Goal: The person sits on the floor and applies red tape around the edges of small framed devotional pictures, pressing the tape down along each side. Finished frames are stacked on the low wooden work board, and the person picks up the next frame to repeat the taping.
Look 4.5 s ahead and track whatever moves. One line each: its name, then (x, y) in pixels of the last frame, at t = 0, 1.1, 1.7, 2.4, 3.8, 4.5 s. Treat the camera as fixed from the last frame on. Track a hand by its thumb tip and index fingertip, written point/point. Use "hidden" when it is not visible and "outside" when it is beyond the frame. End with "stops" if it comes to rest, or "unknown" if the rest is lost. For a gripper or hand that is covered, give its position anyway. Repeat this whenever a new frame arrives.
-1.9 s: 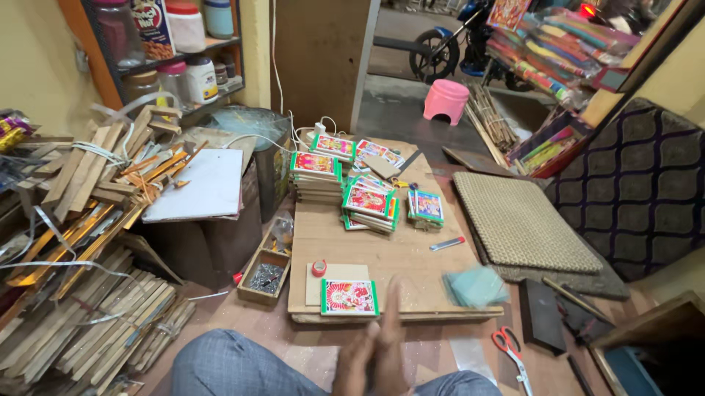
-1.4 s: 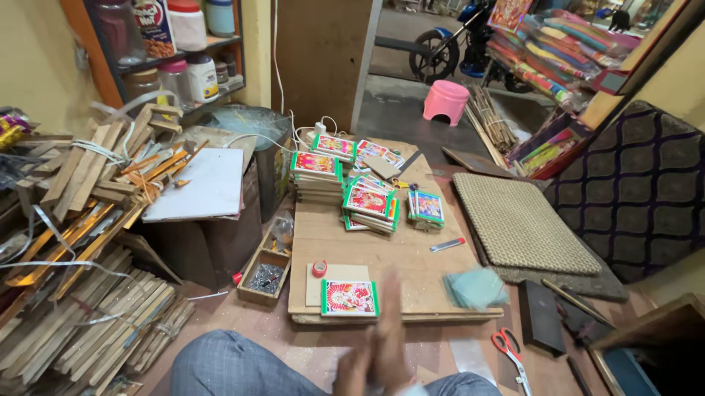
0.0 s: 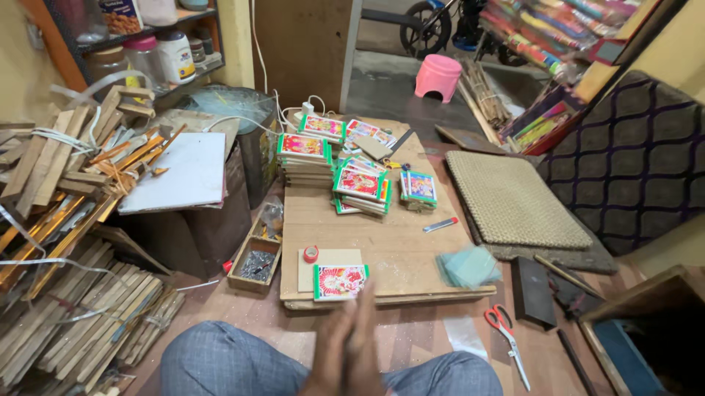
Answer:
clear cover sheet: hidden hidden (293, 312) hidden (289, 307) (345, 290)
left hand: (345, 306)/(356, 297) (341, 311)/(365, 305) (252, 260)/(295, 249) (280, 278)/(315, 268) (262, 272)/(294, 271) (324, 308)/(318, 284)
right hand: (350, 311)/(369, 283) (355, 302)/(370, 270) (341, 346)/(340, 333) (290, 288)/(300, 247) (310, 336)/(311, 324) (376, 303)/(379, 295)

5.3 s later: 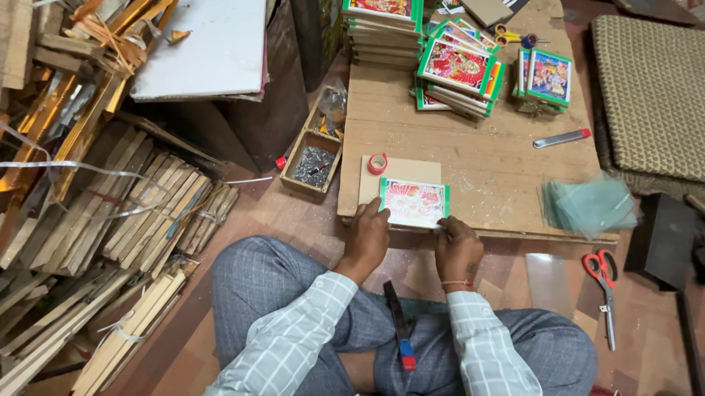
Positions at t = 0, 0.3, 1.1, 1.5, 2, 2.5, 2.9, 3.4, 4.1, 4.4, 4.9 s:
red tape roll: (378, 163) (378, 163) (378, 163) (378, 163) (382, 155) (413, 218) (411, 246) (405, 249) (366, 234) (372, 231) (371, 231)
left hand: (382, 225)/(387, 215) (383, 223)/(387, 212) (376, 221)/(380, 216) (382, 215)/(377, 204) (385, 165)/(384, 157) (403, 222)/(407, 219) (399, 248)/(403, 246) (407, 260)/(398, 255) (379, 235)/(364, 237) (377, 228)/(357, 229) (378, 225)/(372, 225)
right hand: (437, 229)/(443, 221) (438, 229)/(443, 222) (432, 223)/(437, 216) (432, 223)/(437, 214) (450, 220)/(458, 208) (451, 241)/(441, 228) (438, 253)/(421, 246) (423, 251)/(419, 250) (445, 233)/(447, 235) stops

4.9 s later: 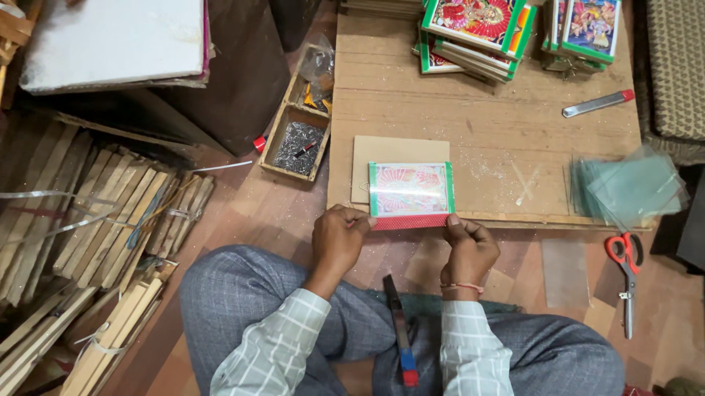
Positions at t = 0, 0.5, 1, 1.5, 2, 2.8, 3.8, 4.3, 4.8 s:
red tape roll: (366, 222) (367, 220) hidden hidden hidden hidden hidden (365, 239) (365, 239)
left hand: (373, 219)/(366, 218) (373, 216)/(367, 218) (372, 215)/(367, 218) (372, 214)/(367, 217) (372, 214)/(365, 217) (367, 212)/(366, 212) (366, 212)/(356, 193) (387, 214)/(382, 192) (395, 222)/(396, 179)
right hand: (454, 217)/(455, 220) (454, 216)/(454, 221) (453, 215)/(454, 220) (452, 215)/(454, 221) (452, 216)/(457, 220) (420, 233)/(424, 214) (442, 239)/(439, 218) (441, 223)/(446, 217) (436, 214)/(447, 197)

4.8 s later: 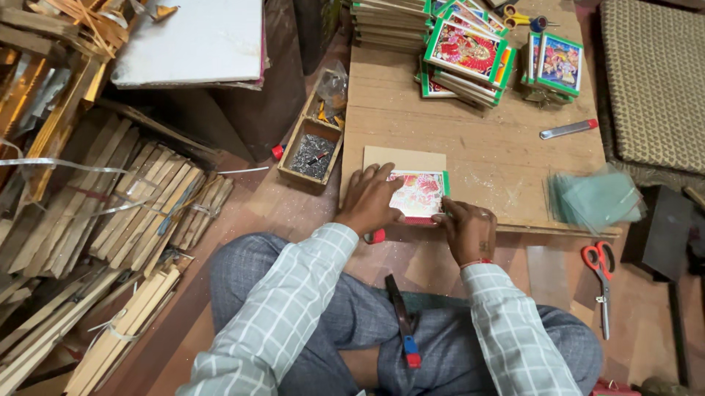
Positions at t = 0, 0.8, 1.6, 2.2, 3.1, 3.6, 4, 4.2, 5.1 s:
green-edged framed devotional picture: (419, 195) (420, 193) (419, 194) (419, 194) (428, 209) (414, 190) (407, 192) stops
red tape roll: (376, 235) (376, 235) (376, 235) (376, 235) (452, 269) (460, 235) (468, 207) stops
left hand: (399, 220)/(401, 183) (403, 219)/(401, 181) (402, 220)/(406, 186) (391, 216)/(406, 188) (420, 222)/(398, 173) (397, 175)/(397, 178) (394, 172)/(396, 177) (391, 170)/(395, 177) (389, 190)/(402, 183)
right hand: (435, 215)/(444, 200) (434, 215)/(444, 198) (435, 215)/(441, 201) (459, 219)/(443, 199) (442, 233)/(445, 227) (436, 202)/(441, 178) (424, 217)/(416, 195) (421, 201)/(415, 182) (424, 199)/(423, 178)

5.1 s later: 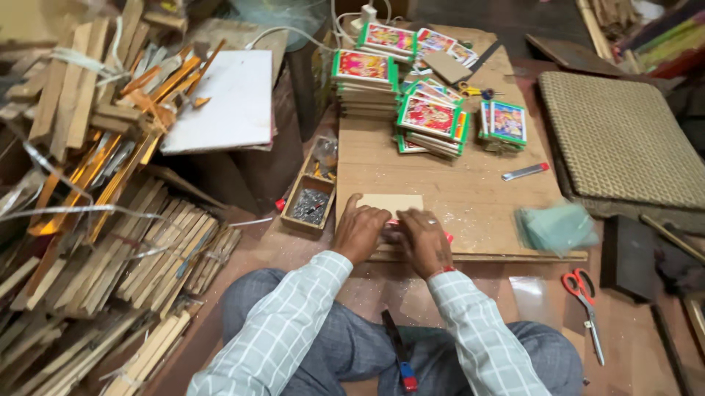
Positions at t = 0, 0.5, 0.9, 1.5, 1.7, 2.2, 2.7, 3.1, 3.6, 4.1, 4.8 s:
green-edged framed devotional picture: (393, 225) (395, 230) (400, 230) (401, 232) (404, 233) (401, 227) (401, 224) (397, 221) (398, 219) (390, 246) (381, 257)
red tape roll: (447, 238) (434, 236) (434, 235) (431, 235) (430, 234) (443, 236) hidden hidden hidden (414, 282) (399, 294)
left hand: (377, 228)/(388, 221) (423, 236)/(429, 230) (428, 236)/(429, 229) (428, 237)/(430, 229) (428, 233)/(429, 227) (429, 229)/(430, 225) (373, 215)/(375, 208) (377, 211)/(372, 196) (370, 201)/(371, 191) (386, 200)/(385, 194) (392, 210)/(390, 206)
right hand: (408, 233)/(404, 215) (445, 232)/(444, 226) (450, 227)/(453, 222) (448, 228)/(452, 225) (448, 227)/(450, 224) (436, 216)/(453, 212) (434, 219)/(450, 209) (430, 230)/(420, 214) (432, 224)/(423, 213) (417, 260)/(418, 253) (408, 273)/(404, 274)

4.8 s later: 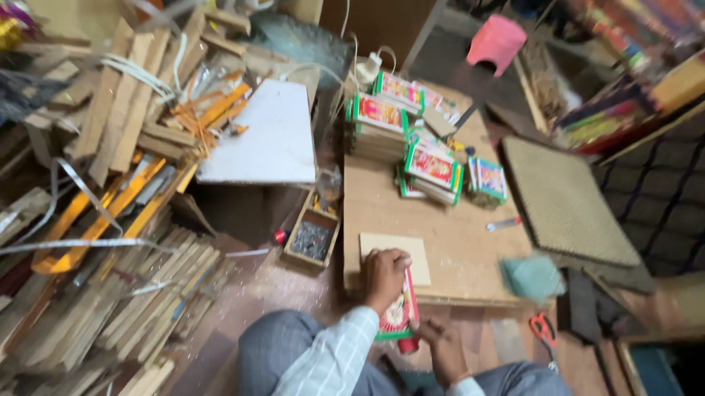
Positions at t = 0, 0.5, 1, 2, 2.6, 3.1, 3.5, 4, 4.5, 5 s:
green-edged framed devotional picture: (397, 306) (407, 287) (402, 283) (407, 287) stops
red tape roll: (409, 344) (425, 335) (416, 330) (414, 335) (379, 324) hidden hidden hidden hidden hidden
left hand: (408, 259)/(405, 254) (416, 335)/(416, 326) (409, 334)/(402, 332) (420, 350)/(416, 343) (385, 324)/(369, 323) (386, 322)/(380, 320) (388, 318)/(382, 321) (388, 317)/(382, 322) stops
right hand: (415, 322)/(409, 322) (421, 303)/(414, 302) (414, 300)/(410, 301) (416, 303)/(415, 307) (416, 306)/(415, 308) (424, 325)/(425, 310) (421, 323)/(425, 313) (425, 323)/(424, 314) (426, 322)/(426, 312) (429, 319)/(428, 311)

